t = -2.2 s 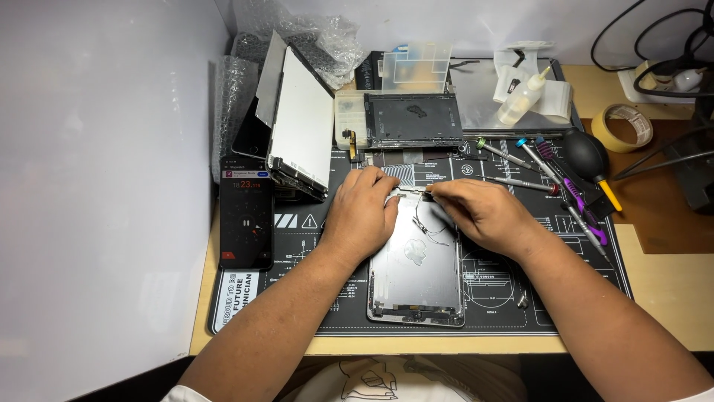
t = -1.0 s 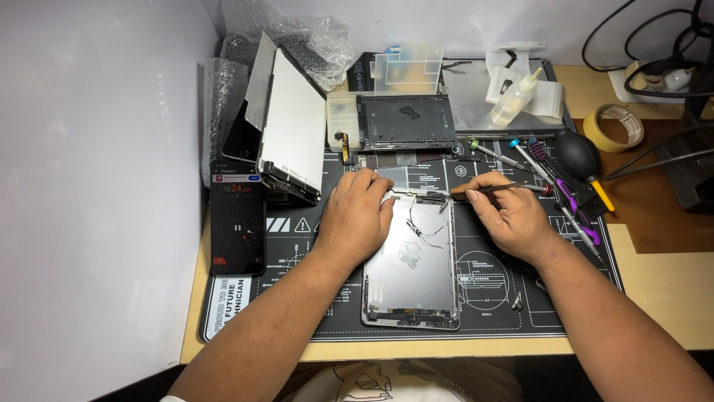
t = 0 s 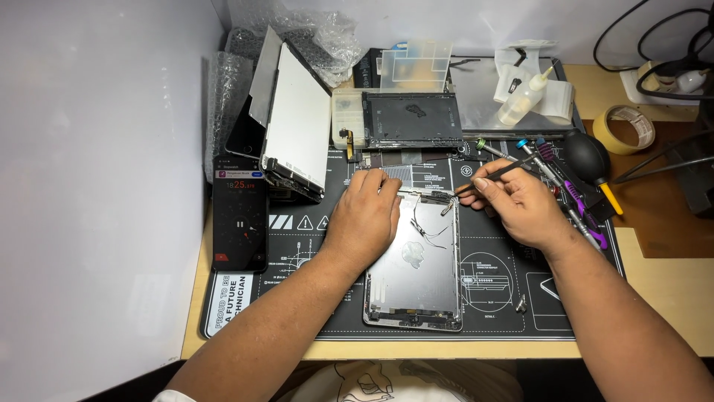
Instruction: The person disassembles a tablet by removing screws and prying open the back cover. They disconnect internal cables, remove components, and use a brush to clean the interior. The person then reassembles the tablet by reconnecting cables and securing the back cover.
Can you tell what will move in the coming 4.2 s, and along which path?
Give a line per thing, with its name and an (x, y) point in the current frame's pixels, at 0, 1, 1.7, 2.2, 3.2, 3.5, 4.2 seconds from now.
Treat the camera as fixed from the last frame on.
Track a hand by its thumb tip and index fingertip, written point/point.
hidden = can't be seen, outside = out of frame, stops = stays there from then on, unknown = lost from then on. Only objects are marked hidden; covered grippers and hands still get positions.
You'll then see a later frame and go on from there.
right hand: (478, 181)/(472, 183) (478, 182)/(471, 186) (477, 184)/(470, 186) (479, 180)/(474, 178) (462, 182)/(456, 186) stops

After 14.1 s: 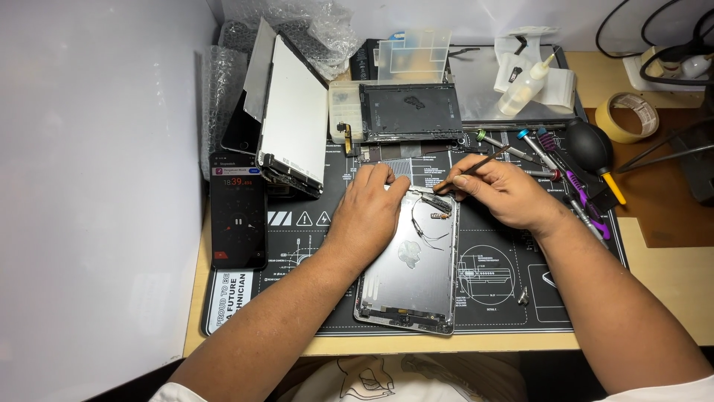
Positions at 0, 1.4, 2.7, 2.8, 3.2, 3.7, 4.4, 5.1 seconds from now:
black tweezers: (471, 169) (486, 166) (470, 213) (468, 219) (462, 221) (501, 183) (535, 160) (445, 206)
thin antenna cable with gold connector: (417, 227) (417, 227) (432, 238) (433, 237) (425, 232) (425, 225) (405, 178) (376, 161)
black antenna flex with wire: (437, 203) (437, 203) (442, 212) (442, 213) (434, 210) (489, 182) (503, 198) (503, 198)
left hand: (394, 191)/(400, 195) (400, 186)/(403, 178) (421, 210)/(414, 213) (421, 210)/(414, 212) (416, 201)/(413, 205) (413, 196)/(411, 202) (373, 162)/(378, 174) (360, 156)/(364, 166)
right hand: (451, 178)/(443, 183) (470, 174)/(461, 171) (458, 220)/(453, 206) (453, 217)/(450, 207) (454, 210)/(454, 210) (500, 182)/(494, 180) (525, 163)/(518, 162) (446, 219)/(442, 203)

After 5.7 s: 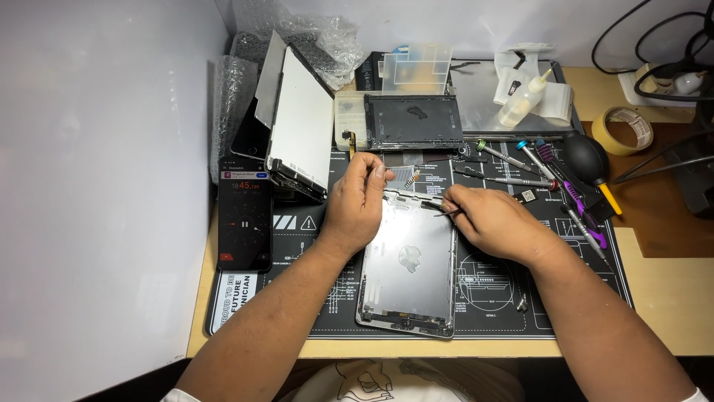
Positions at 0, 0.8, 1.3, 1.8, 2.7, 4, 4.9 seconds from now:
black tweezers: (452, 213) (461, 204) (539, 201) (473, 218) (479, 192) (477, 199) (496, 173)
thin antenna cable with gold connector: (399, 174) (405, 186) (390, 154) (391, 168) (420, 190) (457, 194) (422, 174)
left hand: (379, 168)/(383, 179) (386, 175)/(388, 182) (365, 162)/(368, 162) (376, 163)/(379, 169) (406, 171)/(406, 175) (448, 188)/(431, 189) (402, 157)/(399, 158)
right hand: (453, 211)/(455, 212) (468, 213)/(465, 215) (533, 208)/(530, 207) (461, 215)/(451, 207) (466, 181)/(461, 173) (481, 190)/(480, 184) (491, 176)/(485, 166)

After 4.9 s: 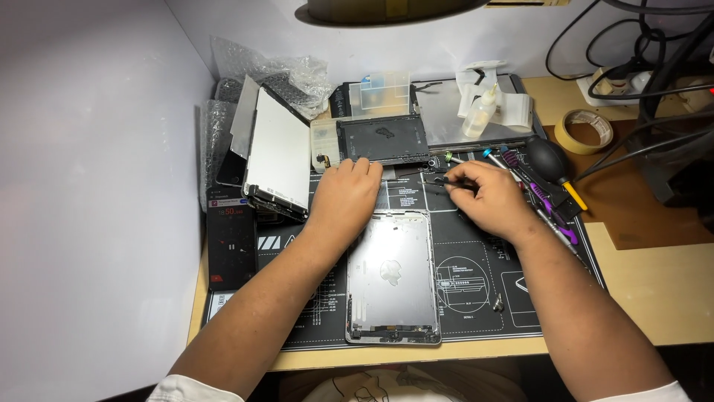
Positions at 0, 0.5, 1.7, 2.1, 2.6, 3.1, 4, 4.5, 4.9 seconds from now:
silver tablet back cover: (392, 276) (392, 276) (388, 272) (398, 220) (394, 220) (422, 273) (418, 285) stops
black tweezers: (459, 185) (432, 192) (466, 197) (497, 170) (494, 181) (489, 184) (471, 193) (477, 187) (475, 188)
thin antenna cable with gold connector: (383, 192) (361, 185) (375, 180) stops
left hand: (369, 178)/(368, 179) (339, 190)/(341, 190) (378, 204)/(381, 207) (323, 228)/(339, 214) (342, 272)/(340, 247) (344, 242)/(335, 214) (387, 237)/(383, 211) (385, 231)/(381, 218) (381, 225)/(377, 225)
right hand: (454, 189)/(448, 180) (441, 192)/(431, 178) (465, 204)/(452, 187) (483, 172)/(463, 181) (471, 193)/(454, 189) (465, 203)/(447, 206) (453, 198)/(448, 198) (471, 198)/(466, 184) (468, 200)/(463, 186)

